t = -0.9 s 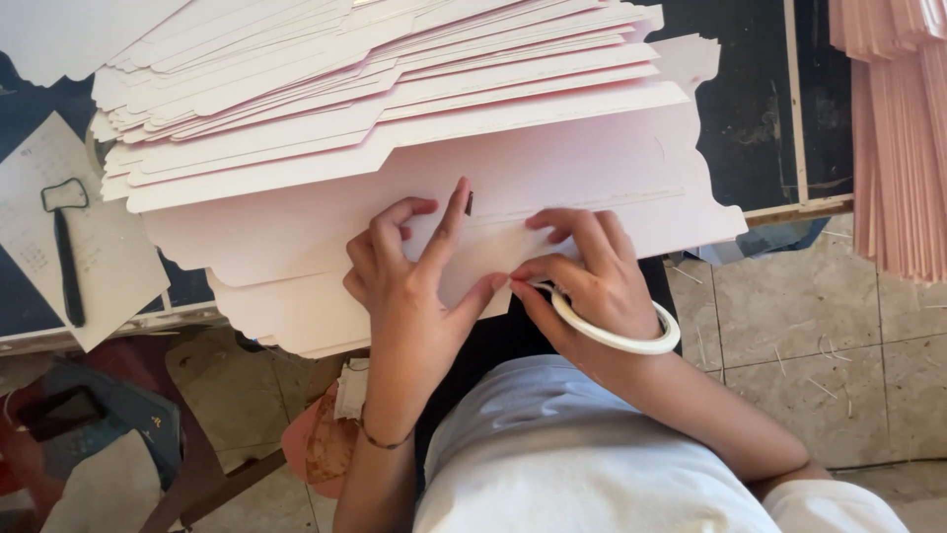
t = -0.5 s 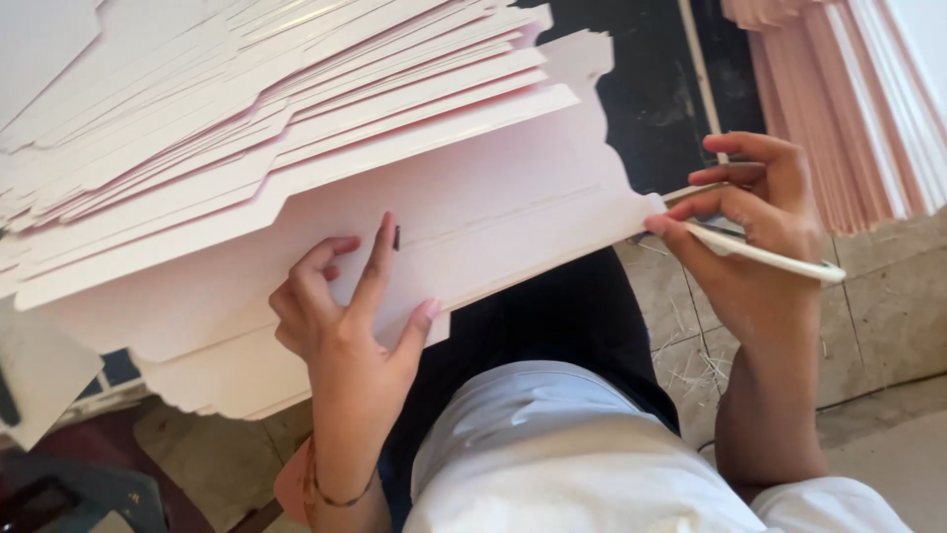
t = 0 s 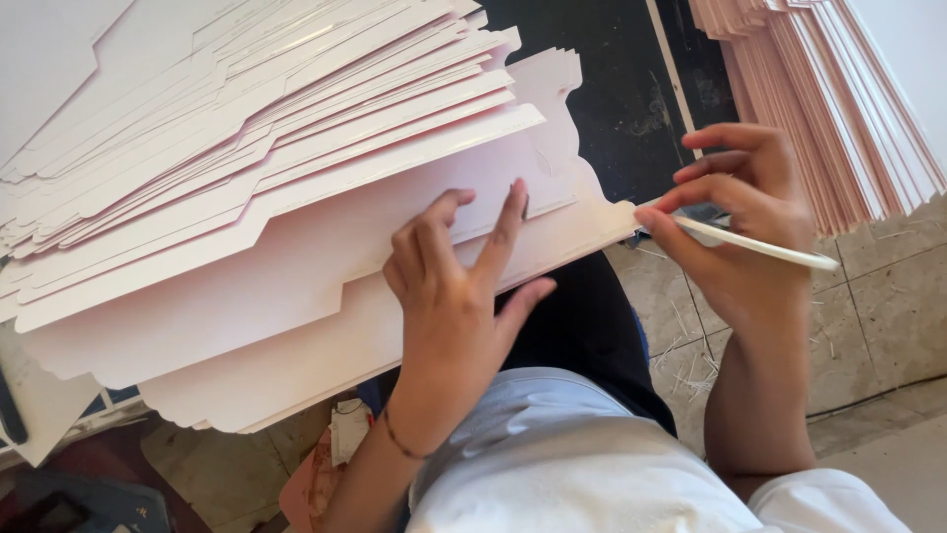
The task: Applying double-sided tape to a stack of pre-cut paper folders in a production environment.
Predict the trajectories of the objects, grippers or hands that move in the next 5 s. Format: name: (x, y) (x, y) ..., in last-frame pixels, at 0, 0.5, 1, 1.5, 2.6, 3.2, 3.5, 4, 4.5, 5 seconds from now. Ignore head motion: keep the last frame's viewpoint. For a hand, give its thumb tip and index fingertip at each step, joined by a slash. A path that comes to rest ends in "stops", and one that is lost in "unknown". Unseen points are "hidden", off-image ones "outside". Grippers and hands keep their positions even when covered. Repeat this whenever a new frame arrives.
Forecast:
white double-sided tape roll: (752, 243) (682, 235) (666, 272) (661, 307) (706, 264) (773, 258) (706, 241) (681, 249) (675, 246) (693, 311)
pale pink die-cut paper folder: (329, 249) (280, 214) (263, 189) stops
pale pink die-cut paper folder: (377, 314) (301, 276) (329, 255) (314, 244) (314, 244) (317, 254) (288, 216) (282, 200) stops
pale pink die-cut paper folder: hidden (395, 299) (395, 299) (395, 299) (395, 299) (395, 299) (387, 263) (343, 251) (342, 248) (330, 234)
left hand: (552, 280)/(521, 190) (341, 245)/(375, 166) (531, 226)/(555, 185) (541, 221)/(563, 172) (416, 311)/(371, 231) (549, 287)/(495, 194) (323, 263)/(360, 176) (511, 236)/(531, 191) (486, 254)/(524, 201) (558, 228)/(566, 179)
right hand: (635, 207)/(660, 207) (587, 195)/(594, 191) (582, 211)/(582, 216) (589, 242)/(595, 240) (594, 244)/(626, 230) (644, 222)/(681, 207) (592, 205)/(620, 198) (594, 200)/(596, 204) (591, 200)/(594, 200) (608, 243)/(618, 239)

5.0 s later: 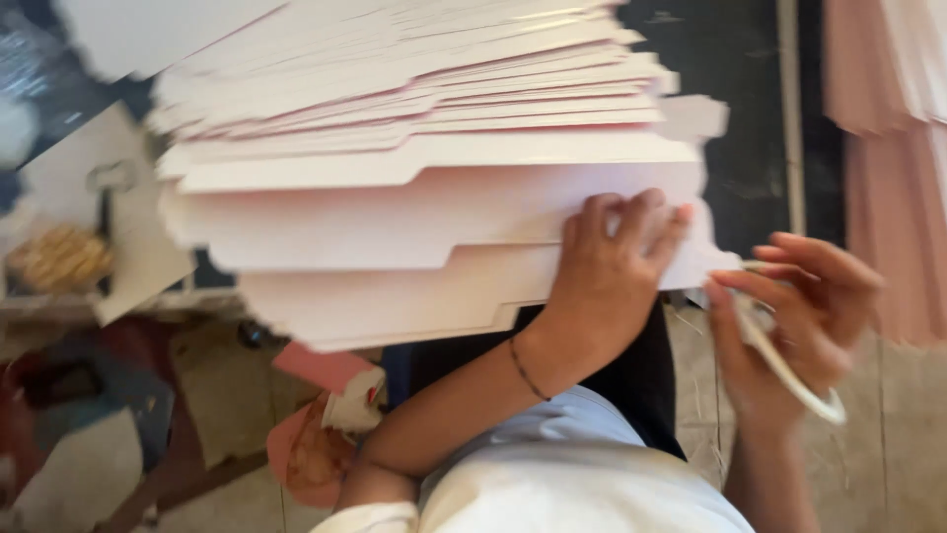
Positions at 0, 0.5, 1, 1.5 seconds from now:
white double-sided tape roll: (787, 360) (644, 339) (611, 341) (838, 327)
left hand: (662, 252)/(686, 210) (507, 286)/(498, 201) (511, 287)/(498, 202) (503, 291)/(503, 212)
right hand: (717, 276)/(728, 275) (556, 305)/(562, 295) (526, 289)/(526, 288) (728, 269)/(760, 271)

